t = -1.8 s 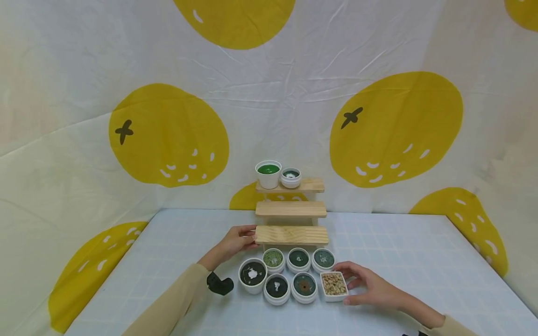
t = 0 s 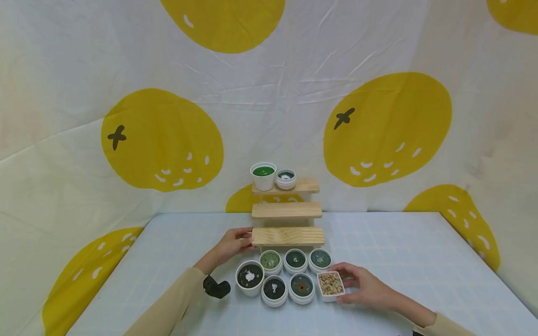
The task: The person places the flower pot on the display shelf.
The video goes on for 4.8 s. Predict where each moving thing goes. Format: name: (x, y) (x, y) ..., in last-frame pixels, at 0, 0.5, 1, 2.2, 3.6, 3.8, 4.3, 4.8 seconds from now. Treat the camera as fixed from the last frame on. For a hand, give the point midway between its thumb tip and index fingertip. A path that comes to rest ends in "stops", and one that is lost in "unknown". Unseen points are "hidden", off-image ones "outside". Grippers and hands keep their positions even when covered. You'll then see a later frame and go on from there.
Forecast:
square white pot with pebbles: (330, 287) (332, 286) (333, 280) (334, 255) (329, 219) (328, 215) (322, 205) (320, 194)
right hand: (333, 288) (335, 287) (335, 280) (335, 254) (331, 220) (331, 214) (325, 205) (324, 193)

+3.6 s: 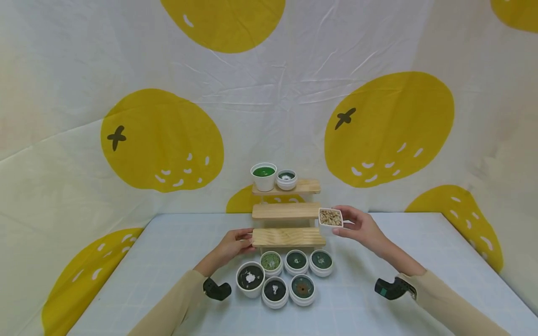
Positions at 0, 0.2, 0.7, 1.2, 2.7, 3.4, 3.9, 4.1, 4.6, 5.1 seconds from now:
square white pot with pebbles: (330, 220) (329, 215) (323, 206) (321, 195) (312, 179) stops
right hand: (332, 221) (332, 215) (326, 205) (325, 194) (316, 176) (315, 175) (315, 176) (315, 176) (317, 176) (321, 182)

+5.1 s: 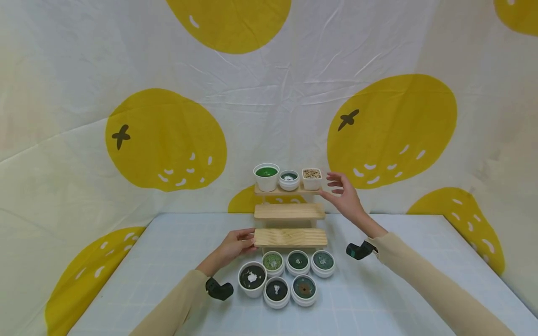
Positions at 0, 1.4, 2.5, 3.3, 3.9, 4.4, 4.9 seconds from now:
right hand: (324, 182) (329, 223) (334, 253) (327, 263) (324, 266) stops

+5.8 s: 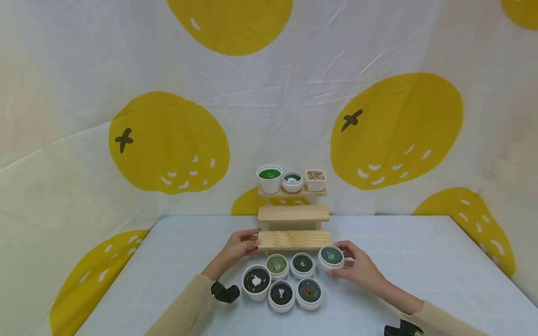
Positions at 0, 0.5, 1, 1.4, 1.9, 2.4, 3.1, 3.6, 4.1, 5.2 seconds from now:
round white pot with teal top and pale center: (331, 258) (330, 253) (324, 241) (315, 230) (305, 222) (300, 212) (289, 205) (283, 203) (280, 206) (276, 206)
right hand: (331, 261) (330, 257) (323, 243) (315, 232) (305, 223) (299, 213) (288, 206) (282, 204) (279, 207) (278, 207)

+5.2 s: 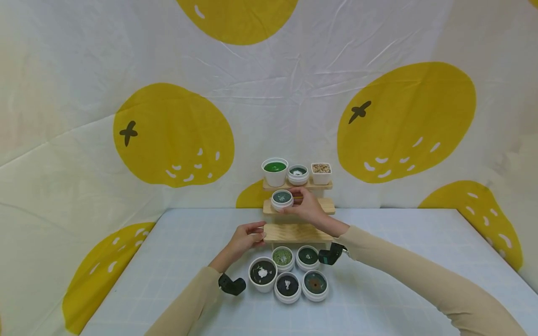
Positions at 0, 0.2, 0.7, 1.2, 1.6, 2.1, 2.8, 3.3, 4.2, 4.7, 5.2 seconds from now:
right hand: (284, 201) (284, 201) (284, 201) (283, 201) (285, 203) (284, 210) (293, 224) (306, 244) (317, 272) (318, 283) (316, 286)

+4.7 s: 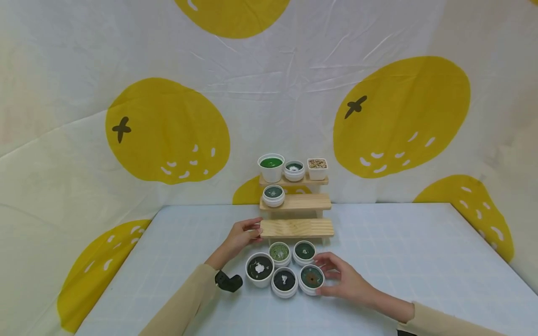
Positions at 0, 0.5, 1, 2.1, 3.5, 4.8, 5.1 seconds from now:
round white pot with teal top and brown center: (312, 279) (312, 279) (311, 279) (314, 277) (317, 221) (306, 200) (304, 198)
right hand: (315, 278) (313, 281) (311, 281) (312, 281) (316, 222) (304, 201) (303, 200)

